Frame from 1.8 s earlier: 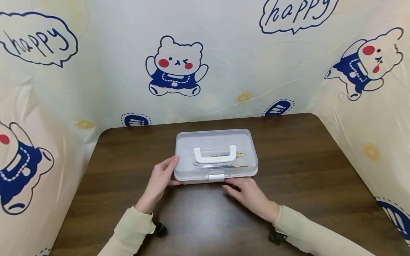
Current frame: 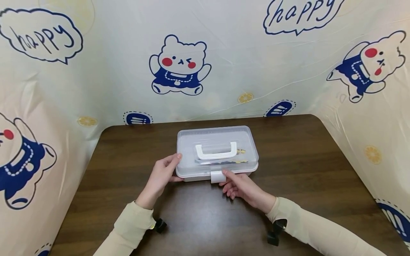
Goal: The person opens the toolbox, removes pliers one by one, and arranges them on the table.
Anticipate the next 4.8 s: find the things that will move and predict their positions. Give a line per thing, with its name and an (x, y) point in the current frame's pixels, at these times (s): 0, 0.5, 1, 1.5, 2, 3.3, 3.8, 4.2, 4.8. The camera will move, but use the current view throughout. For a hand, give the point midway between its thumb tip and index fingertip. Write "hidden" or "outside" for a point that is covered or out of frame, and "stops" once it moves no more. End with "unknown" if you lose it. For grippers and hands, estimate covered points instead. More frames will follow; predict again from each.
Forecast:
left hand: (175, 155) (175, 155) (175, 155) (174, 156) (174, 163) (169, 153) (168, 132) (168, 127) (172, 130)
right hand: (216, 180) (220, 191) (211, 185) (224, 185) (257, 168) (252, 147) (252, 128) (249, 123) (246, 126)

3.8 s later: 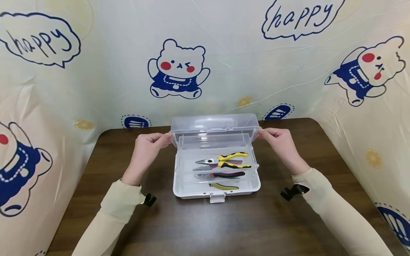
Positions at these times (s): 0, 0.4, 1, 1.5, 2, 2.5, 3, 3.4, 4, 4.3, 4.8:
left hand: (166, 135) (166, 130) (170, 134) (171, 135) (173, 137) (173, 139) (171, 145) (169, 158) (171, 170) stops
right hand: (251, 132) (248, 127) (245, 129) (242, 129) (241, 131) (241, 133) (241, 133) (247, 143) (250, 151) (244, 137) (222, 125)

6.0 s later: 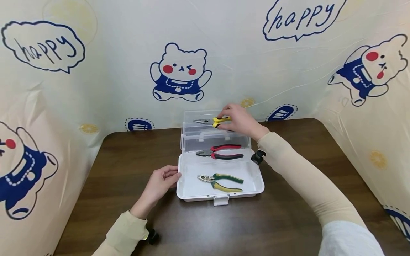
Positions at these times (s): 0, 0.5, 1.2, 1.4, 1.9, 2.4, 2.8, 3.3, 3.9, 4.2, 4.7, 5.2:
yellow and black needle-nose pliers: (217, 122) (233, 121) (281, 134) (293, 139) (315, 148) (317, 149) (318, 151) (318, 151) (319, 152) stops
right hand: (212, 124) (229, 122) (277, 136) (289, 142) (313, 149) (316, 151) (317, 152) (319, 150) (294, 140) (280, 136) (249, 140) (221, 150)

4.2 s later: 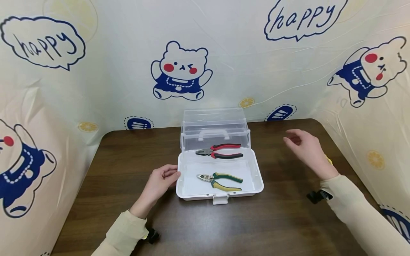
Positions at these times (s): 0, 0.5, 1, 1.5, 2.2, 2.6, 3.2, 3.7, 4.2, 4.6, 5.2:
red and black pliers: (218, 151) (218, 151) (218, 151) (217, 152) (219, 151) (222, 148) (247, 143) (275, 144) (292, 147) (298, 149) (301, 151)
right hand: (280, 136) (249, 140) (221, 149) (213, 153) (213, 152) (217, 150) (243, 145) (271, 146) (287, 148) (294, 150) (295, 152)

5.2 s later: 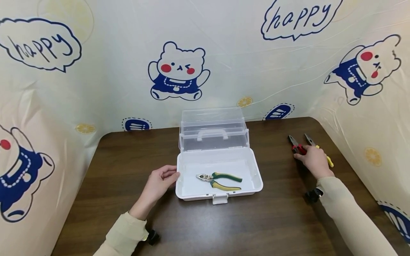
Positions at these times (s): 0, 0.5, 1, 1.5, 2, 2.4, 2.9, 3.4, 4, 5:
green and yellow pliers: (217, 180) (217, 180) (217, 180) (217, 180) (217, 180) (217, 180) (217, 180) (217, 181) (218, 181) (226, 173)
right hand: (294, 151) (295, 152) (294, 150) (280, 146) (261, 151) (239, 164) (221, 180) (215, 182) (219, 180) (230, 174)

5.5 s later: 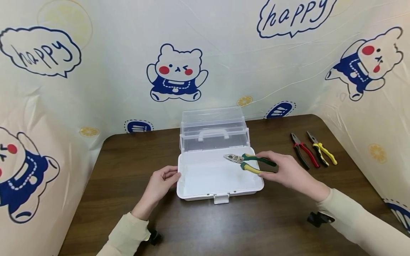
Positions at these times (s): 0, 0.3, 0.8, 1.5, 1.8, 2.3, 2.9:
green and yellow pliers: (248, 163) (270, 150) (283, 143) (280, 148) stops
right hand: (252, 166) (273, 156) (282, 149) (277, 154) (276, 155) (276, 155) (278, 157)

